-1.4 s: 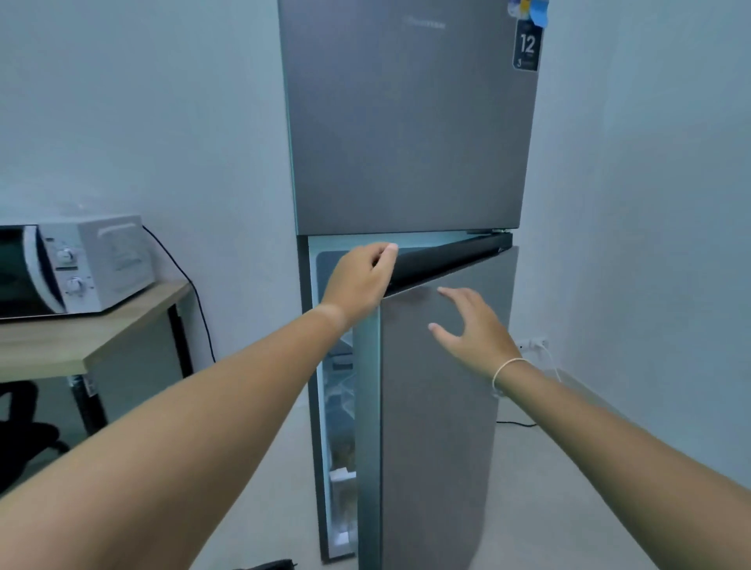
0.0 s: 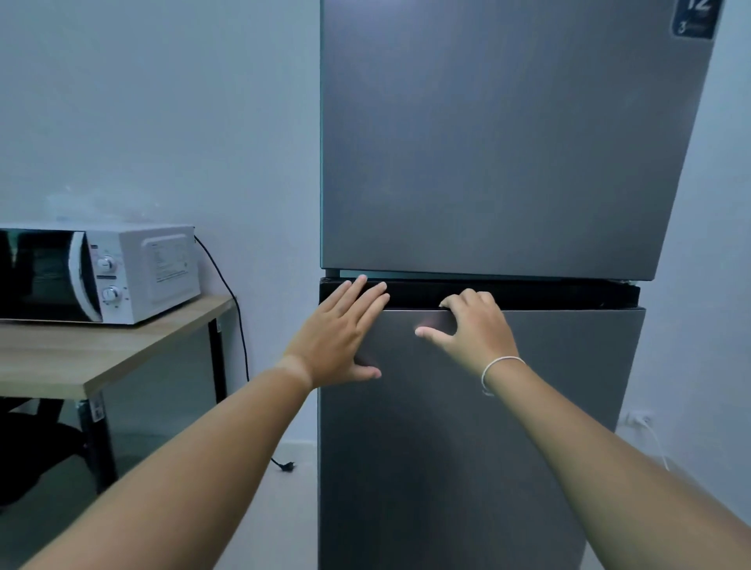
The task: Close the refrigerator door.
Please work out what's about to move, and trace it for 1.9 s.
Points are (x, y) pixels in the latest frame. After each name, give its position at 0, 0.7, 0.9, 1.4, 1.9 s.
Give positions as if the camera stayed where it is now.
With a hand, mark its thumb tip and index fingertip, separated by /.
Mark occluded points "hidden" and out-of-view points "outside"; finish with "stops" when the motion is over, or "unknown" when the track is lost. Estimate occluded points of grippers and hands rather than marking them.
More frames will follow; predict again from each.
left hand: (376, 376)/(372, 297) (373, 371)/(366, 293) (380, 350)/(383, 280) (387, 339)/(381, 288) (402, 323)/(386, 278)
right hand: (415, 327)/(439, 304) (416, 325)/(434, 295) (418, 327)/(433, 293) (430, 340)/(438, 290) (457, 338)/(463, 298)

